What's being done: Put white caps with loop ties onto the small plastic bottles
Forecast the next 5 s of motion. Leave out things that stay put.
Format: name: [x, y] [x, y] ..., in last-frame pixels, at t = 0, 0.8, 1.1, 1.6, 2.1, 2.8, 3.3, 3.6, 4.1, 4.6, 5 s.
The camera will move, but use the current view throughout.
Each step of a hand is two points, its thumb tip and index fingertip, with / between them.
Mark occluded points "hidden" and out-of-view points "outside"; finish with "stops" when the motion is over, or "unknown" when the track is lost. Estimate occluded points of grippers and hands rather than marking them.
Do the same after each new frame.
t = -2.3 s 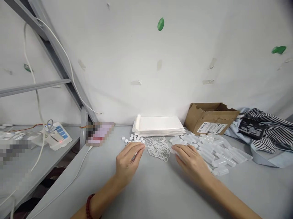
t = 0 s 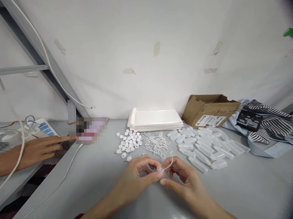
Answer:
small translucent plastic bottle: [163, 173] [164, 177] [163, 176] [161, 182] [162, 183] [161, 183] [161, 182] [161, 182] [143, 180] [123, 186] [118, 181]
white plastic loop tie: [169, 164] [170, 164] [171, 164] [168, 166] [169, 167] [169, 168] [169, 168] [168, 168] [158, 170] [140, 179] [136, 176]
white plastic loop tie: hidden [143, 157] [143, 157] [143, 157] [143, 157] [143, 157] [143, 157] [143, 157] [143, 157] [148, 161] [147, 166]
left hand: [161, 173]/[165, 172] [166, 187]/[163, 160] [161, 181]/[163, 164] [158, 196]/[161, 174] [159, 197]/[162, 175] [158, 195]/[162, 178] [157, 196]/[163, 179] [158, 195]/[163, 174] [139, 196]/[148, 176] [118, 198]/[126, 188] [114, 192]/[122, 183]
right hand: [161, 179]/[162, 170] [161, 171]/[163, 169] [161, 171]/[164, 170] [160, 170]/[162, 176] [159, 171]/[161, 176] [159, 171]/[161, 177] [157, 176]/[161, 175] [158, 175]/[161, 176] [161, 172]/[159, 175] [162, 189]/[147, 177] [160, 197]/[142, 186]

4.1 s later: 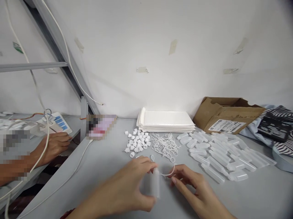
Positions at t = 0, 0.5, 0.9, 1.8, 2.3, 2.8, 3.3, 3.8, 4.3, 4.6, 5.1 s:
small translucent plastic bottle: [155, 183] [135, 188] [131, 182] [130, 182] [129, 178] [131, 175] stops
white plastic loop tie: [168, 174] [149, 181] [144, 178] [144, 177] [142, 169] [142, 169] [142, 169] hidden hidden hidden hidden
small translucent plastic bottle: hidden hidden hidden hidden hidden [202, 156] [214, 172] [196, 167] [177, 170] [176, 164] [174, 168]
white plastic loop tie: [152, 159] [157, 163] [156, 168] [162, 178] [164, 174] [171, 177] [180, 181] [171, 183] [174, 182] [170, 162] [168, 164]
left hand: [150, 200]/[158, 179] [127, 199]/[135, 189] [122, 192]/[131, 183] [120, 192]/[134, 177] [126, 201]/[129, 173] [135, 148]/[125, 156] [180, 187]/[181, 184] [176, 166]/[166, 167] [175, 164]/[170, 169] [171, 158]/[171, 164] [169, 158]/[169, 164]
right hand: [173, 177]/[169, 179] [172, 195]/[156, 180] [169, 203]/[152, 188] [167, 178]/[158, 173] [173, 180]/[175, 189] [185, 167]/[177, 171] [211, 165]/[214, 165] [192, 171]/[195, 172] [177, 174]/[174, 172] [178, 171]/[174, 164] [175, 174]/[170, 165]

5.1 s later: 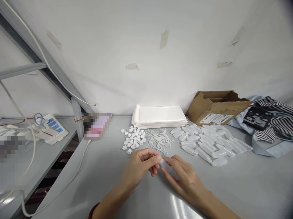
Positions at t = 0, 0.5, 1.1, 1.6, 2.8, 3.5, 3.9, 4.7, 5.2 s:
small translucent plastic bottle: [165, 165] [164, 164] [167, 161] [158, 164] [135, 178] [131, 173] stops
white plastic loop tie: [160, 161] [162, 161] [170, 145] [167, 148] hidden hidden hidden hidden hidden
left hand: [161, 155]/[162, 160] [163, 161]/[165, 163] [173, 178]/[167, 149] [157, 163]/[161, 154] [136, 182]/[140, 165] [134, 180]/[137, 163] [130, 181]/[135, 159] [139, 160]/[141, 148] [149, 150]/[154, 149]
right hand: [166, 168]/[162, 161] [166, 168]/[164, 154] [171, 156]/[163, 152] [158, 162]/[154, 153] [146, 161]/[143, 165] [139, 177]/[138, 167] [136, 182]/[135, 165] [175, 144]/[173, 140] [189, 147]/[186, 142]

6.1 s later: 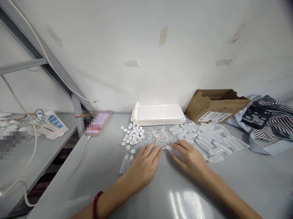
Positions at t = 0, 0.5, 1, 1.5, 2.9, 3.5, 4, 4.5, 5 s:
small translucent plastic bottle: [174, 152] [172, 152] [170, 154] [166, 161] [171, 160] [161, 170] [161, 170] [158, 170] [156, 166]
white plastic loop tie: [163, 148] [161, 149] [159, 151] [157, 153] [157, 155] [167, 150] [174, 157] [171, 158] [169, 157]
left hand: [153, 160]/[163, 152] [145, 147]/[150, 135] [146, 149]/[151, 141] [147, 155]/[158, 156] [138, 146]/[145, 143] [169, 181]/[164, 156] [164, 171]/[165, 158] [168, 186]/[162, 158] [162, 181]/[162, 153]
right hand: [174, 152]/[169, 147] [174, 154]/[168, 147] [172, 157]/[166, 149] [167, 165]/[161, 155] [169, 157]/[162, 155] [163, 159]/[155, 158] [164, 160]/[158, 157] [162, 161]/[159, 161] [162, 161]/[162, 160]

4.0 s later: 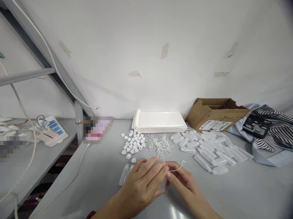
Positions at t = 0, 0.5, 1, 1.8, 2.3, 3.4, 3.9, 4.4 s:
small translucent plastic bottle: [163, 182] [160, 182] [158, 177] [157, 172] [158, 176] [156, 178] [157, 175] [158, 172]
white plastic loop tie: [177, 168] [174, 169] [171, 168] [168, 164] [168, 166] [170, 164] [169, 159] [171, 161]
left hand: [166, 183]/[167, 169] [171, 201]/[164, 169] [165, 195]/[164, 164] [162, 181]/[162, 163] [154, 188]/[164, 168] [157, 193]/[157, 160] [155, 189]/[160, 161] [155, 184]/[163, 157]
right hand: [166, 171]/[160, 168] [164, 172]/[161, 172] [164, 173]/[164, 171] [160, 176]/[160, 167] [158, 177]/[161, 171] [162, 166]/[161, 169] [164, 167]/[159, 166] [165, 166]/[158, 162]

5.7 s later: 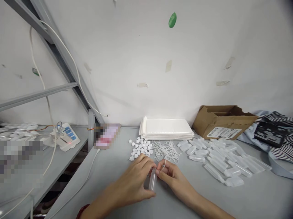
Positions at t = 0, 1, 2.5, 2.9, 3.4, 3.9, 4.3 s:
small translucent plastic bottle: [153, 181] [147, 184] hidden hidden hidden hidden hidden
white plastic loop tie: [163, 165] [153, 174] hidden hidden hidden hidden hidden
small translucent plastic bottle: hidden hidden [194, 156] [208, 168] [189, 168] [178, 182] [177, 185]
white plastic loop tie: hidden hidden hidden [170, 160] [159, 170] [158, 176] [160, 178]
left hand: [153, 195]/[156, 176] [151, 204]/[148, 174] [159, 171]/[164, 171] [170, 167]/[171, 175] [156, 170]/[160, 167] [161, 177]/[165, 172] [163, 182]/[167, 176]
right hand: [156, 169]/[159, 174] [157, 179]/[155, 186] [195, 157]/[193, 158] [216, 171]/[212, 171] [188, 171]/[185, 164] [177, 185]/[177, 180] [176, 187]/[175, 182]

